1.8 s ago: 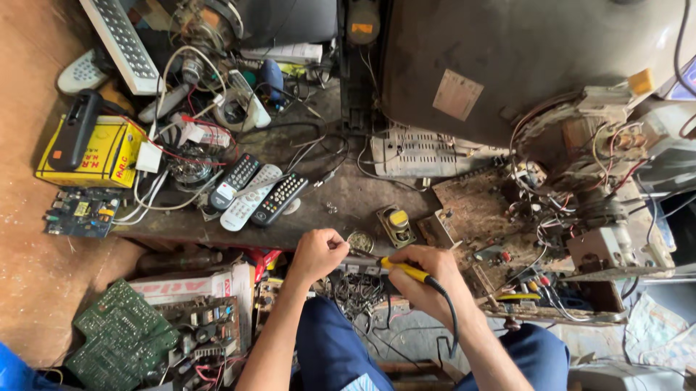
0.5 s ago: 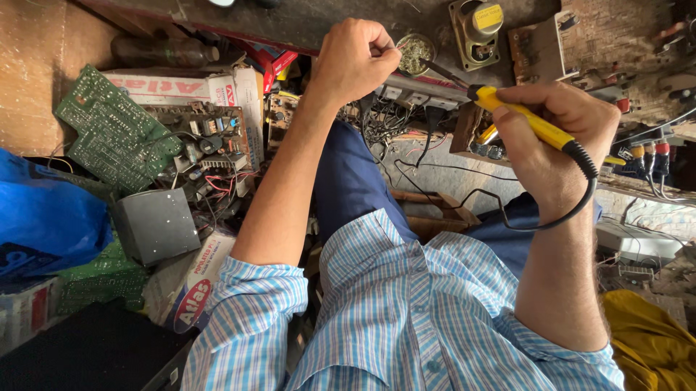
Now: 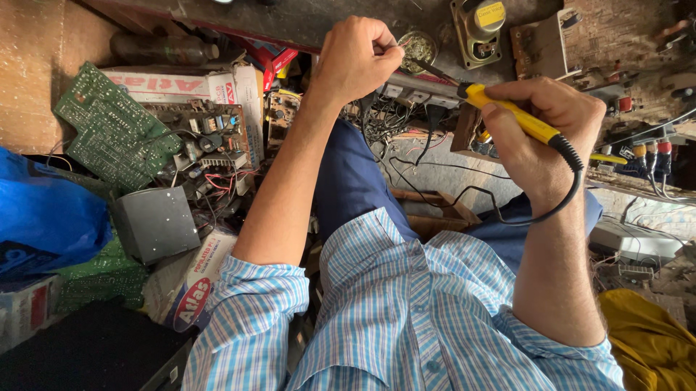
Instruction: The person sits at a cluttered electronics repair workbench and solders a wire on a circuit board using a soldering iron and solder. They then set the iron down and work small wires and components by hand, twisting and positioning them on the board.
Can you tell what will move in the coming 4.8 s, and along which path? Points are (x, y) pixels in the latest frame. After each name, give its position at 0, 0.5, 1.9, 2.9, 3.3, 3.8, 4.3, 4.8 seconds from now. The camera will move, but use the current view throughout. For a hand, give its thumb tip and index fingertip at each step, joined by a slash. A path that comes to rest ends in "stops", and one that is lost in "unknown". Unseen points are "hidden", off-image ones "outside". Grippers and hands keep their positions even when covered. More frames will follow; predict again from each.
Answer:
yellow soldering iron: (509, 111) (500, 107) (532, 108) (497, 103) (489, 96) (498, 98) (600, 228) (644, 254)
thin black wire: hidden hidden hidden hidden hidden hidden (388, 137) (402, 144)
left hand: (398, 50)/(390, 51) (389, 49)/(386, 50) (394, 65)/(386, 64) (388, 62)/(380, 62) (383, 58)/(376, 60) (384, 58)/(376, 59) (419, 65)/(406, 67) (464, 88)/(417, 33)
right hand: (497, 107)/(494, 96) (481, 103)/(479, 89) (514, 101)/(515, 83) (474, 99)/(472, 81) (468, 95)/(466, 76) (481, 95)/(481, 79) (594, 221)/(601, 212) (638, 250)/(644, 246)

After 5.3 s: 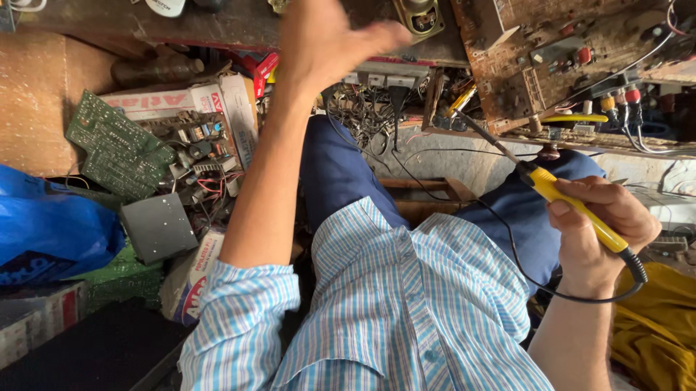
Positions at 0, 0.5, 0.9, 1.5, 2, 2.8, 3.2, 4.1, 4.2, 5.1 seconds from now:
yellow soldering iron: (565, 200) (574, 206) (542, 191) (494, 166) (450, 113) (420, 88) (425, 90) (414, 90) (414, 90) (444, 85)
small speaker with yellow label: (420, 14) (412, 12) (366, 16) stops
thin black wire: (335, 122) (335, 122) (335, 122) (330, 142) (325, 142) stops
left hand: (390, 34)/(343, 12) (427, 16)/outside (350, 61)/(334, 34) (339, 61)/(337, 72) (340, 49)/(342, 60) (341, 43)/(344, 57) stops
right hand: (561, 196)/(564, 194) (570, 200)/(571, 200) (539, 186)/(539, 188) (486, 161)/(494, 156) (440, 109)/(448, 93) (406, 84)/(410, 71) (414, 86)/(416, 71) (405, 87)/(407, 68) (405, 89)/(407, 72) (434, 88)/(436, 70)

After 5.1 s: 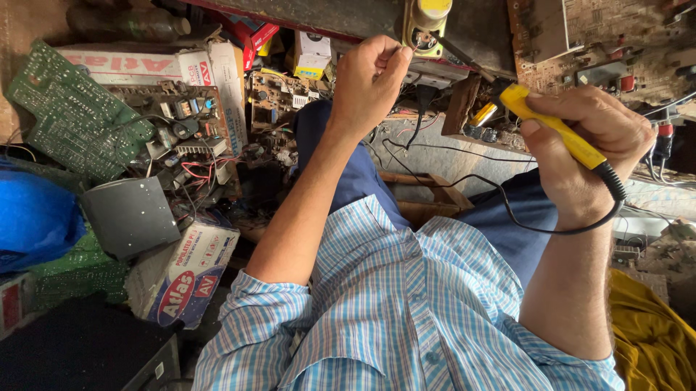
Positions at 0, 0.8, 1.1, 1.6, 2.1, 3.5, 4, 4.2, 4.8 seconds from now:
yellow soldering iron: (544, 121) (529, 119) (527, 118) (530, 116) (549, 116) (585, 150) (591, 151) (595, 152) (613, 158)
left hand: (408, 49)/(405, 62) (408, 48)/(403, 60) (407, 48)/(402, 60) (404, 45)/(400, 59) (404, 44)/(402, 56) (403, 43)/(401, 56) (404, 44)/(402, 58) (405, 43)/(401, 56) (415, 67)/(415, 52)
right hand: (532, 121)/(536, 103) (519, 121)/(520, 101) (519, 120)/(520, 97) (522, 118)/(522, 95) (536, 118)/(541, 102) (572, 143)/(581, 136) (579, 149)/(587, 140) (583, 150)/(591, 141) (606, 157)/(610, 146)

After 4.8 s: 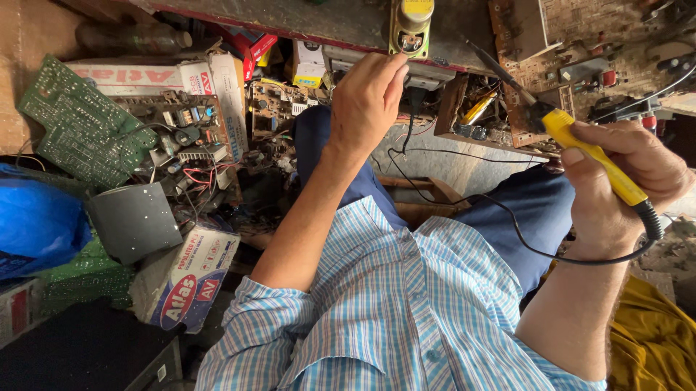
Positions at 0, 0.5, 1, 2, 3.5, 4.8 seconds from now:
yellow soldering iron: (583, 149) (569, 139) (530, 119) (499, 117) (497, 125) (485, 124)
thin black wire: (374, 154) (343, 105) (338, 104) stops
left hand: (403, 71)/(401, 57) (412, 58)/(401, 51) (409, 54)/(398, 46) (408, 51)/(398, 45) (406, 51)/(395, 47) (403, 51)/(392, 46)
right hand: (576, 148)/(579, 137) (556, 136)/(564, 127) (519, 116)/(525, 101) (489, 121)/(490, 101) (486, 125)/(492, 106) (476, 125)/(478, 109)

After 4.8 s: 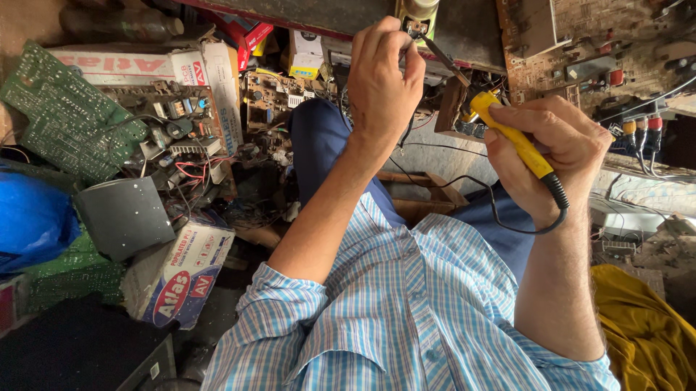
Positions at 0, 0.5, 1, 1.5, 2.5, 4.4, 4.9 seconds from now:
yellow soldering iron: (505, 127) (504, 127) (529, 126) (511, 126) (498, 131) hidden hidden
thin black wire: (341, 103) (343, 103) (342, 103) (340, 103) (339, 105) (325, 99) (324, 100)
left hand: (415, 46)/(404, 41) (415, 47)/(406, 43) (412, 49)/(404, 41) (415, 48)/(404, 42) (412, 47)/(402, 44) (403, 50)/(391, 39) (401, 50)/(390, 41)
right hand: (495, 127)/(498, 111) (497, 127)/(500, 107) (520, 121)/(526, 112) (500, 125)/(505, 107) (489, 129)/(494, 108) unknown

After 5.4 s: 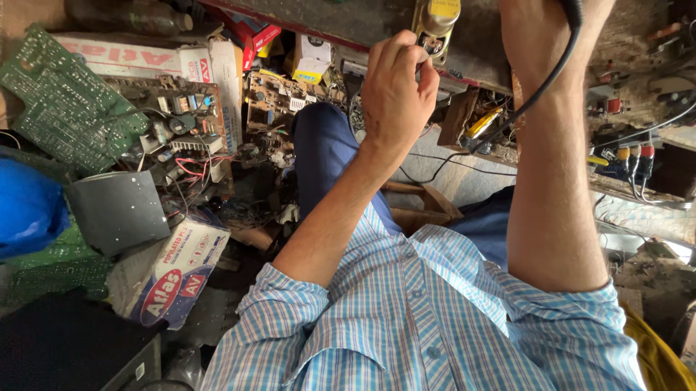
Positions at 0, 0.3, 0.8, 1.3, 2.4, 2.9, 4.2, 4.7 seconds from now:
yellow soldering iron: hidden (539, 84) (532, 141) (521, 142) (529, 139) stops
right hand: outside (537, 84)/(536, 67) (525, 138)/(531, 123) (514, 144)/(519, 121) (519, 136)/(525, 116) stops

